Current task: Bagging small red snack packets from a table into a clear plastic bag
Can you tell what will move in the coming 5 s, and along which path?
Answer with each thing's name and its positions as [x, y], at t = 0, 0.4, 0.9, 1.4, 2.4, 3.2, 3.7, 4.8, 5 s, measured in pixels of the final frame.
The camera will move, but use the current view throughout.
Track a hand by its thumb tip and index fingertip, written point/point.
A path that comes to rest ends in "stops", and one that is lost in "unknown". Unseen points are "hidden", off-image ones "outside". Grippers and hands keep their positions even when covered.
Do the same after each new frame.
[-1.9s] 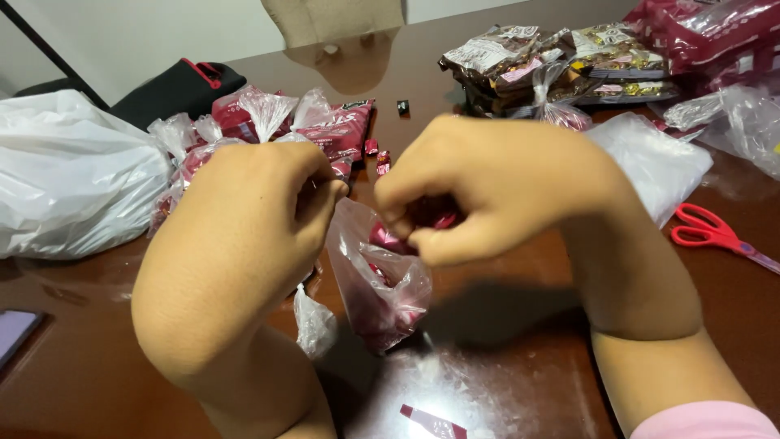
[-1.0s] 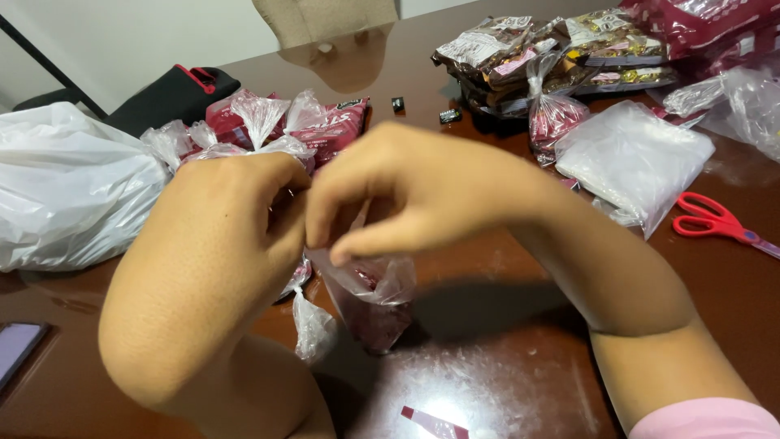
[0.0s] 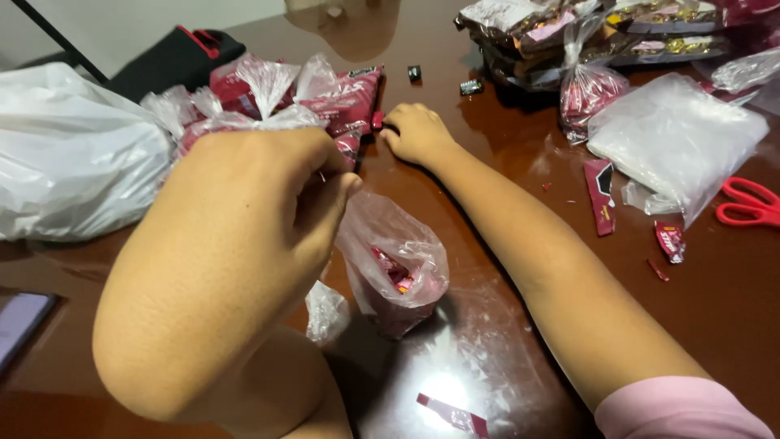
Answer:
small clear plastic bag: [392, 266] [395, 270] [386, 264] [345, 257] [342, 236] [334, 257] [343, 280] [451, 138] [504, 113]
handful of small red snack packets: [389, 144] [385, 151] [377, 165] [334, 249] hidden hidden hidden hidden hidden
left hand: [335, 182]/[309, 209] [333, 185]/[316, 212] [320, 159]/[313, 166] [283, 145]/[273, 119] [294, 103]/[269, 89] [320, 115]/[296, 100] [333, 129]/[304, 108] outside/[383, 27] [489, 7]/[486, 48]
right hand: [382, 132]/[386, 125] [389, 143]/[406, 153] [343, 57]/[355, 113] [314, 165]/[362, 207] [339, 163]/[312, 136] [359, 207]/[330, 190] [388, 235]/[379, 241] [462, 152]/[486, 13] [448, 131]/[414, 122]

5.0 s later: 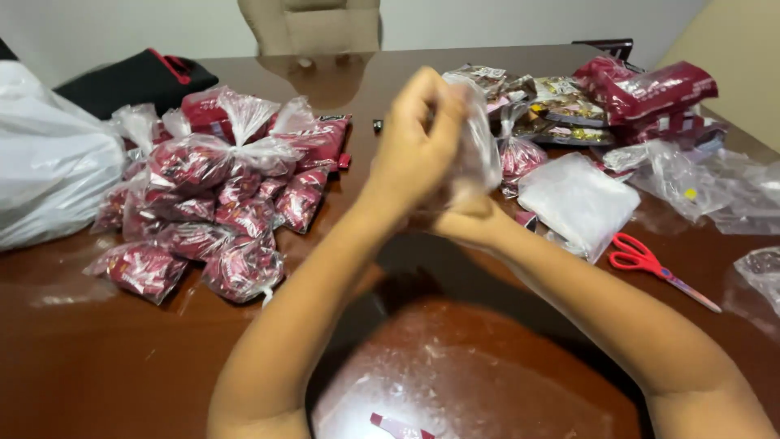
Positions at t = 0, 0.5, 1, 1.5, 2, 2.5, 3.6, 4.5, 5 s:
small clear plastic bag: [463, 165] [411, 287] [467, 329] [485, 363] [494, 326] [461, 269] [472, 219] [471, 234] [488, 228]
left hand: [460, 87]/[454, 115] [636, 368]/[624, 374] [418, 280]/[452, 250] [450, 324]/[451, 318] [469, 269]/[419, 262] [448, 203]/[445, 199] [475, 215]/[459, 215] [463, 206]/[445, 213] [483, 223]/[483, 203]
right hand: [417, 175]/[386, 165] [425, 253]/[415, 238] [431, 322]/[447, 331] [468, 393]/[472, 386] [476, 294]/[393, 279] [463, 254]/[424, 189] [456, 232]/[445, 136] [454, 269]/[432, 168] [457, 263]/[440, 155]

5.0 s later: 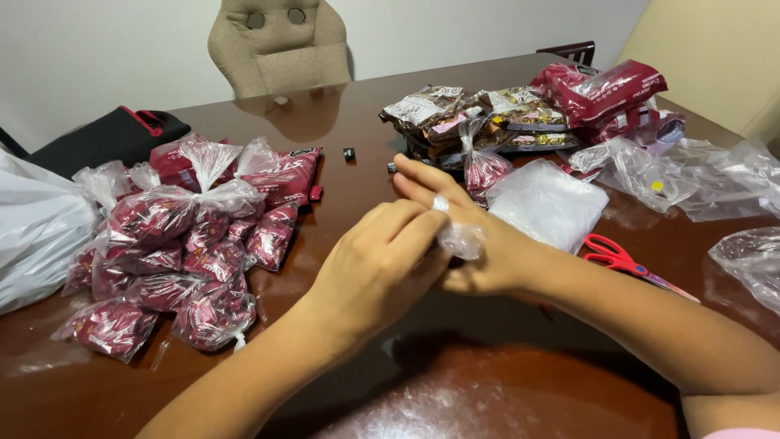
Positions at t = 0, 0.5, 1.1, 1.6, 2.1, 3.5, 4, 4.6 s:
small clear plastic bag: [451, 248] [428, 232] [425, 243] [448, 249] [436, 245] [440, 296] [434, 292] [431, 252]
left hand: [445, 243]/[442, 224] [419, 227]/[420, 198] [411, 220]/[410, 200] [434, 240]/[449, 224] [422, 226]/[429, 221] [430, 265]/[439, 262] [423, 273]/[433, 254] [410, 249]/[416, 231]
right hand: [425, 287]/[398, 181] [423, 264]/[408, 166] [409, 279]/[390, 185] [442, 308]/[399, 179] [416, 285]/[390, 179] [433, 338]/[415, 289] [423, 328]/[416, 288] [405, 280]/[397, 219]

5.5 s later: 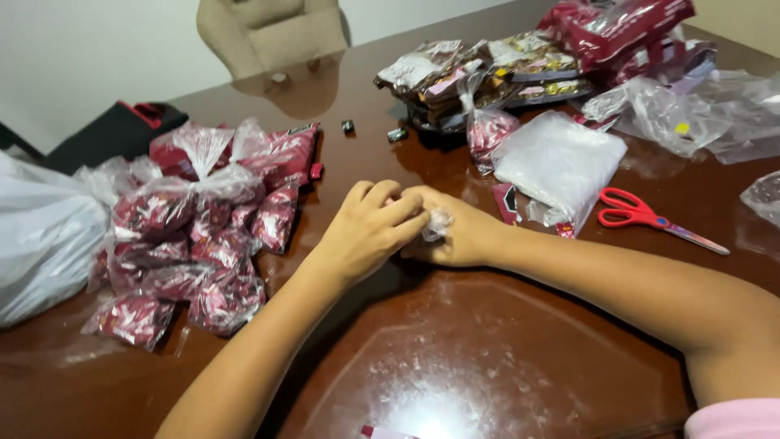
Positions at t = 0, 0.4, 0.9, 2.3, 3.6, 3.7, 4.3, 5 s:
small clear plastic bag: [430, 229] [434, 242] [431, 230] [413, 217] [412, 256] [413, 258] [422, 221] [421, 220]
left hand: [421, 218]/[424, 215] [426, 234]/[430, 238] [419, 219]/[404, 211] [410, 206]/[411, 203] [413, 227]/[417, 225] [418, 230]/[423, 222] [423, 215]/[412, 210] [402, 212]/[420, 204]
right hand: [427, 254]/[390, 194] [401, 272]/[386, 223] [411, 262]/[402, 242] [413, 249]/[403, 184] [409, 282]/[388, 214] [406, 288]/[395, 219] [410, 257]/[378, 170] [407, 247]/[373, 183]

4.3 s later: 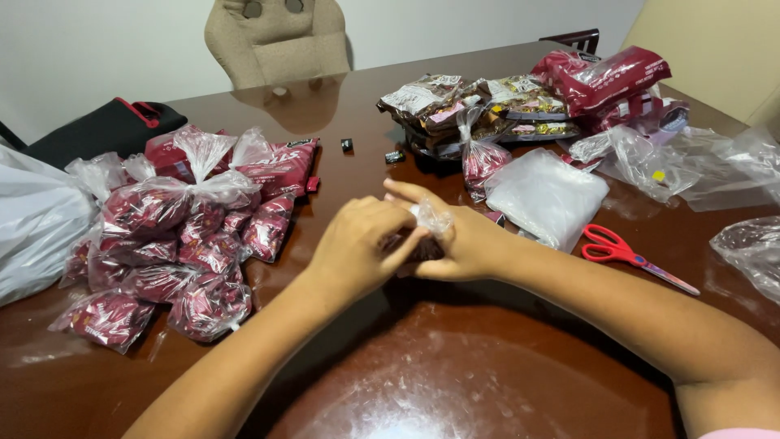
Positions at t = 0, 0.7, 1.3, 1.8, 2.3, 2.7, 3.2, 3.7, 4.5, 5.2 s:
small clear plastic bag: [424, 239] [424, 237] [427, 229] [421, 233] [419, 239] [411, 237] [421, 227] [433, 232] [424, 249] [383, 238]
left hand: [425, 233]/[414, 227] [406, 229]/[425, 222] [421, 218]/[420, 206] [421, 218]/[419, 214] [412, 223]/[402, 230] [406, 213]/[401, 213] [415, 213]/[418, 205] [411, 232]/[434, 219] [418, 231]/[412, 238] [357, 191]/[354, 195]
right hand: [410, 274]/[385, 186] [408, 263]/[379, 199] [415, 252]/[395, 185] [420, 257]/[402, 187] [421, 275]/[398, 208] [412, 268]/[395, 195] [412, 240]/[411, 181] [415, 226]/[406, 168] [405, 296]/[407, 226] [552, 289]/[534, 228]

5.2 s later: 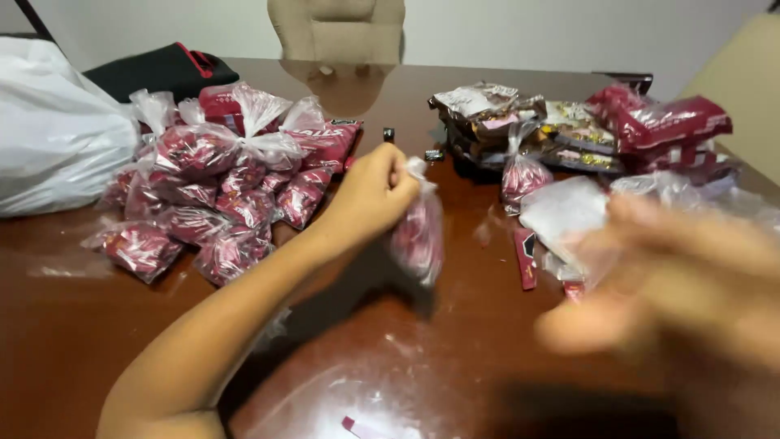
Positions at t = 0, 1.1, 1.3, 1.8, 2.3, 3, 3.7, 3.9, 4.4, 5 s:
small clear plastic bag: [418, 229] [450, 259] [447, 262] [458, 271] [467, 295] [476, 287] [466, 248] [426, 261] [436, 259] [453, 263]
left hand: [403, 178]/[399, 182] [438, 202]/[434, 197] [437, 201]/[439, 188] [447, 213]/[457, 208] [455, 227]/[466, 228] [453, 220]/[468, 217] [447, 189]/[463, 178] [425, 171]/[444, 164] [386, 196]/[450, 178] [440, 198]/[441, 198]
right hand: [602, 311]/[596, 247] [448, 216]/[450, 215] [452, 223]/[449, 217] [465, 217]/[459, 217] [478, 237]/[475, 237] [492, 192]/[486, 202] [470, 207]/[460, 191] [436, 226]/[420, 211] [440, 223]/[456, 242] [443, 229]/[433, 203]

